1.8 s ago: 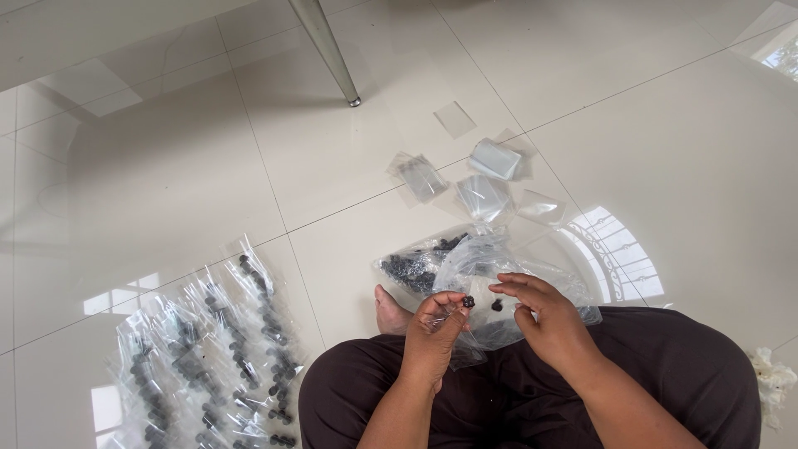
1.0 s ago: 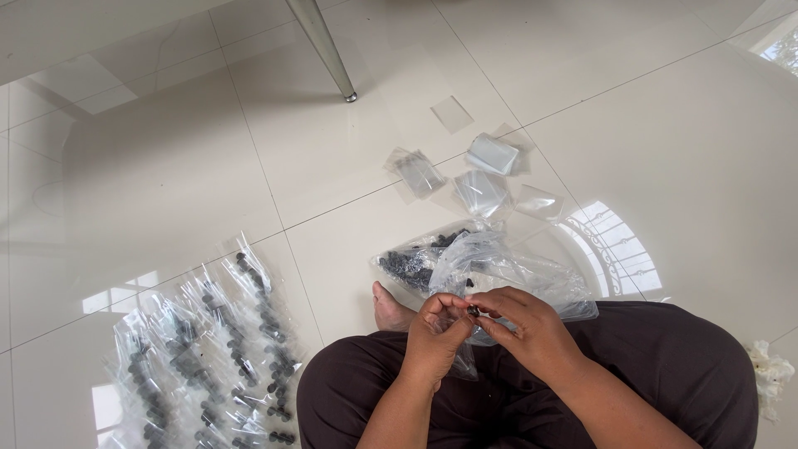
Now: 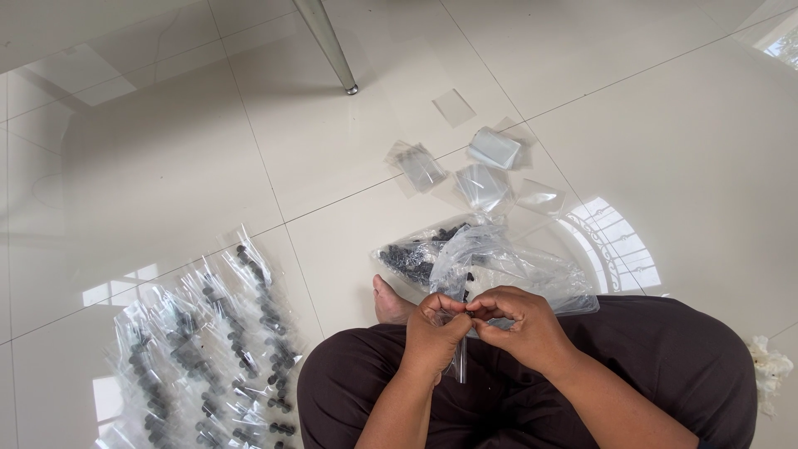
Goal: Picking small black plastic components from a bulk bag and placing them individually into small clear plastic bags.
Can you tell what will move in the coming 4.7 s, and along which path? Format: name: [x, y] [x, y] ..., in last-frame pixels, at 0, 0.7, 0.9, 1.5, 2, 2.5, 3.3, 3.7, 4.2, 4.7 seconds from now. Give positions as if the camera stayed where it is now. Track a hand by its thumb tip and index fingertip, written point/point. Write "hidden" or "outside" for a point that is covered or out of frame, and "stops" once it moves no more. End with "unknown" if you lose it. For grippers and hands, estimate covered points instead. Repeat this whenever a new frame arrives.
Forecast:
small clear plastic bag: [458, 353] [458, 342] [457, 338] [454, 357] [455, 358] [453, 351] [454, 343] [415, 320] [416, 315] [441, 322]
small black plastic component: hidden [469, 306] [473, 307] hidden hidden hidden [461, 294] [400, 273] [395, 277] [418, 274]
left hand: [470, 320]/[463, 312] [468, 321]/[463, 302] [471, 322]/[469, 303] [470, 324]/[468, 311] [468, 325]/[466, 317] [463, 318]/[462, 306] [454, 303]/[457, 291] [386, 280]/[390, 270] [370, 281]/[389, 276] [421, 297]/[415, 267]
right hand: [477, 331]/[471, 311] [483, 324]/[474, 293] [483, 320]/[474, 298] [482, 329]/[470, 310] [477, 334]/[467, 316] [465, 319]/[465, 307] [472, 293]/[461, 286] [480, 320]/[470, 307] [477, 328]/[470, 308] [462, 330]/[486, 272]

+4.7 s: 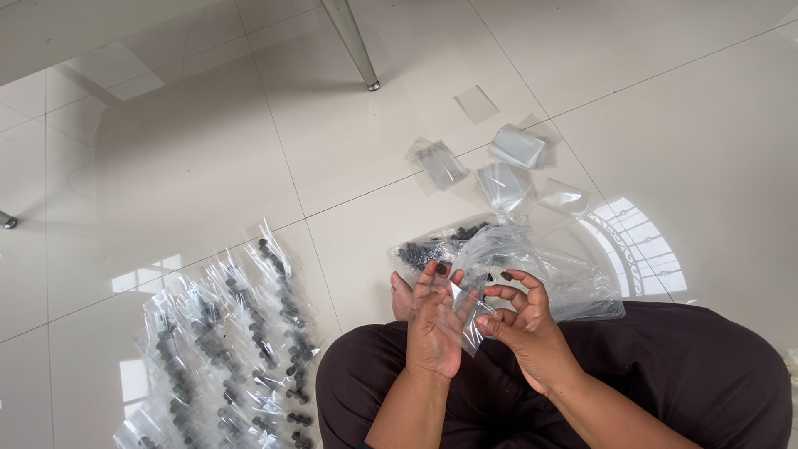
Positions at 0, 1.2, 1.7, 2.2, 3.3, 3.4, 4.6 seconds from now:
small clear plastic bag: [461, 318] [461, 304] [463, 302] [466, 300] [450, 298] [456, 300] [473, 306]
small black plastic component: [440, 269] [443, 269] [458, 273] [448, 272] [435, 268] [445, 269] [453, 269]
small black plastic component: [506, 276] [510, 274] [507, 271] [514, 271] [496, 293] [497, 291] [529, 248]
left hand: [443, 293]/[436, 263] [468, 305]/[442, 264] [481, 314]/[458, 268] [473, 306]/[447, 266] [458, 293]/[427, 265] [466, 297]/[440, 269] [468, 310]/[446, 267]
right hand: [483, 327]/[509, 270] [503, 328]/[513, 271] [490, 323]/[514, 267] [490, 326]/[521, 270] [489, 338]/[498, 291] [489, 336]/[500, 286] [492, 316]/[534, 244]

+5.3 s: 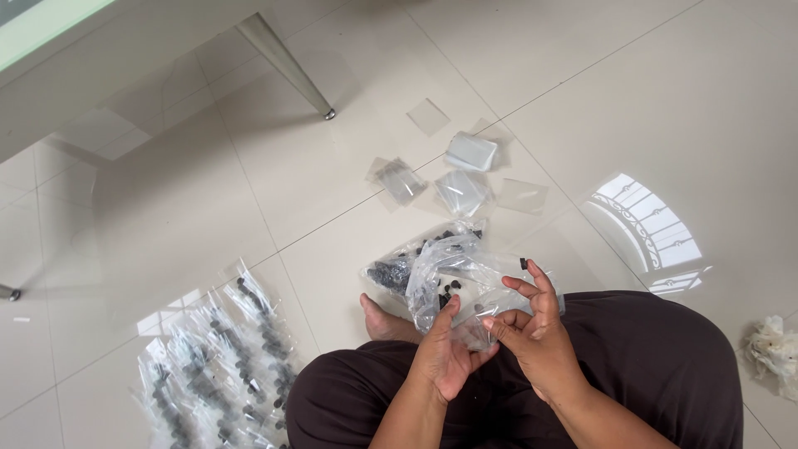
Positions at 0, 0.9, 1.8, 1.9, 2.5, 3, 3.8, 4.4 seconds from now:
small clear plastic bag: [475, 324] [524, 285] [472, 316] [473, 318] [484, 324] [461, 324] [462, 324] [450, 324]
small black plastic component: [524, 263] [590, 241] [533, 265] [525, 278] [530, 281] [525, 268] [510, 290] [461, 349]
left hand: [453, 300]/[472, 303] [470, 353]/[471, 306] [472, 335]/[467, 328] [465, 337]/[460, 330] [498, 353]/[494, 346] [441, 322]/[439, 280] [422, 301]/[431, 291] [423, 297]/[438, 297]
right hand: [490, 329]/[529, 261] [536, 300]/[597, 239] [495, 341]/[539, 261] [487, 346]/[530, 276] [489, 348]/[532, 280] [494, 337]/[530, 268] [475, 361]/[513, 287] [448, 390]/[452, 350]

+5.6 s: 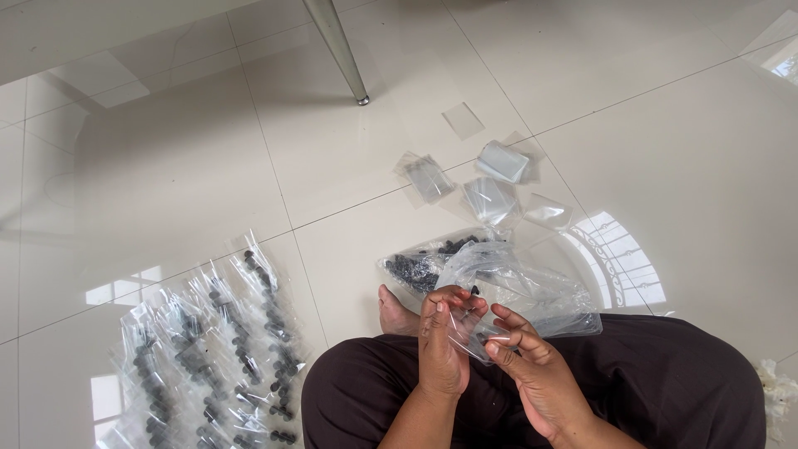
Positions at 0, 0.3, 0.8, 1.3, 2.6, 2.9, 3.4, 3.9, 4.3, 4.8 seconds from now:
small clear plastic bag: [474, 334] [463, 328] [407, 311] [420, 312] [491, 367] [484, 361] [482, 359] [482, 357] [483, 353] [478, 350]
small black plastic component: [484, 338] [482, 338] [426, 318] hidden hidden hidden hidden hidden hidden hidden
small black plastic component: hidden hidden hidden hidden [496, 322] [492, 324] hidden hidden hidden [478, 294]
left hand: [442, 304]/[456, 302] [419, 295]/[438, 297] [372, 283]/[383, 280] [377, 282]/[393, 282] [492, 327]/[493, 322] [487, 326]/[489, 322] [487, 324]/[485, 324] [486, 323]/[484, 322] [484, 316]/[489, 311] [471, 305]/[477, 289]
right hand: [490, 350]/[495, 355] [500, 347]/[496, 334] [525, 316]/[504, 302] [472, 298]/[469, 294] [509, 335]/[497, 316] [503, 339]/[492, 318] [501, 341]/[492, 318] [497, 338]/[489, 318] [490, 313]/[487, 301] [518, 313]/[515, 292]

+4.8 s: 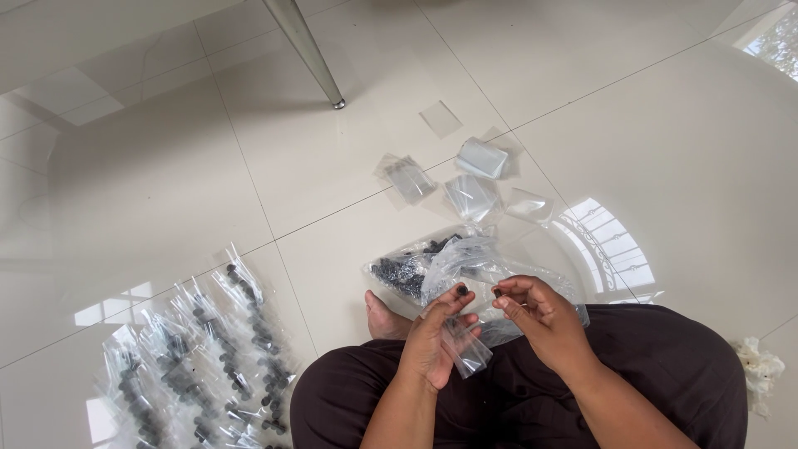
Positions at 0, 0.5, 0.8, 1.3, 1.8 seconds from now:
small clear plastic bag: [465, 348] [444, 329] [443, 329] [454, 336] [477, 362]
small black plastic component: [461, 291] [423, 272] [427, 272] [443, 277] [470, 333]
left hand: [455, 303]/[461, 286] [412, 291]/[422, 271] [418, 295]/[426, 270] [429, 299]/[442, 273] [461, 315]/[482, 289]
right hand: [502, 308]/[498, 287] [466, 359]/[461, 344] [463, 351]/[458, 338] [497, 331]/[496, 309] [489, 310]/[485, 296]

